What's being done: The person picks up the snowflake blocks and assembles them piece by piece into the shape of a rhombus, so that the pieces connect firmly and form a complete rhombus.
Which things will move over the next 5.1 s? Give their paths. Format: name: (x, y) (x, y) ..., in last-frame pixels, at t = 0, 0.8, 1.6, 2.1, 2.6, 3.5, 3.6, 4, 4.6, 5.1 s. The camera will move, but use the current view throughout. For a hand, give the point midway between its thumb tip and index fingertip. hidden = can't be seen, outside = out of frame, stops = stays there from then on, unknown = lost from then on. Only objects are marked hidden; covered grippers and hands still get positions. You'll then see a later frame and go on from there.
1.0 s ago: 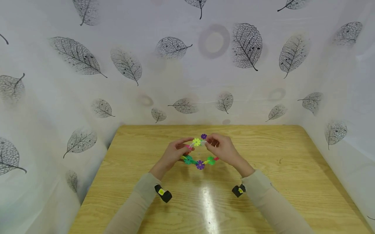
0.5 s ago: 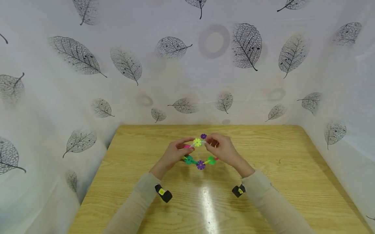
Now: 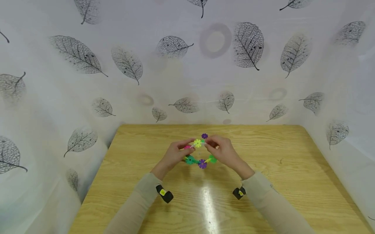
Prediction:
right hand: (204, 145) (203, 145) (210, 136) (215, 137) (215, 140) (213, 140) (213, 140) (213, 141) (212, 138) (207, 136)

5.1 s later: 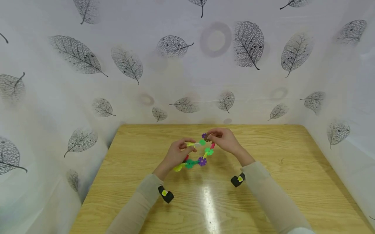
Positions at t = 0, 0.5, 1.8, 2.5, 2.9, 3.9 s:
brown snowflake block: (208, 138) (206, 140) (203, 143) (201, 142) stops
right hand: (207, 136) (206, 137) (205, 141) (203, 141) (202, 142) (204, 137)

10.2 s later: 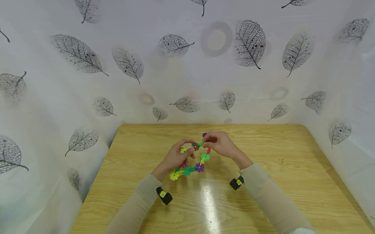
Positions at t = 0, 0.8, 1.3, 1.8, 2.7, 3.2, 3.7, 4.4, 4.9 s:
right hand: (203, 145) (202, 144) (204, 145) (205, 143) (206, 144) (205, 144) (206, 144) (203, 143) (204, 137)

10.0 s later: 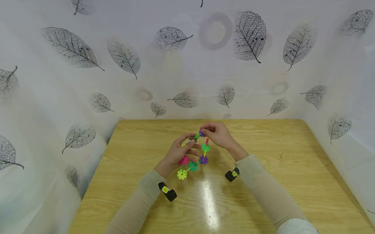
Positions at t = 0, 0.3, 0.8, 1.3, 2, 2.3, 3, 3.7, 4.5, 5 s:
multicolored snowflake block assembly: (193, 159) (194, 159) (194, 158) (195, 156) (195, 156) (196, 156) (197, 153) stops

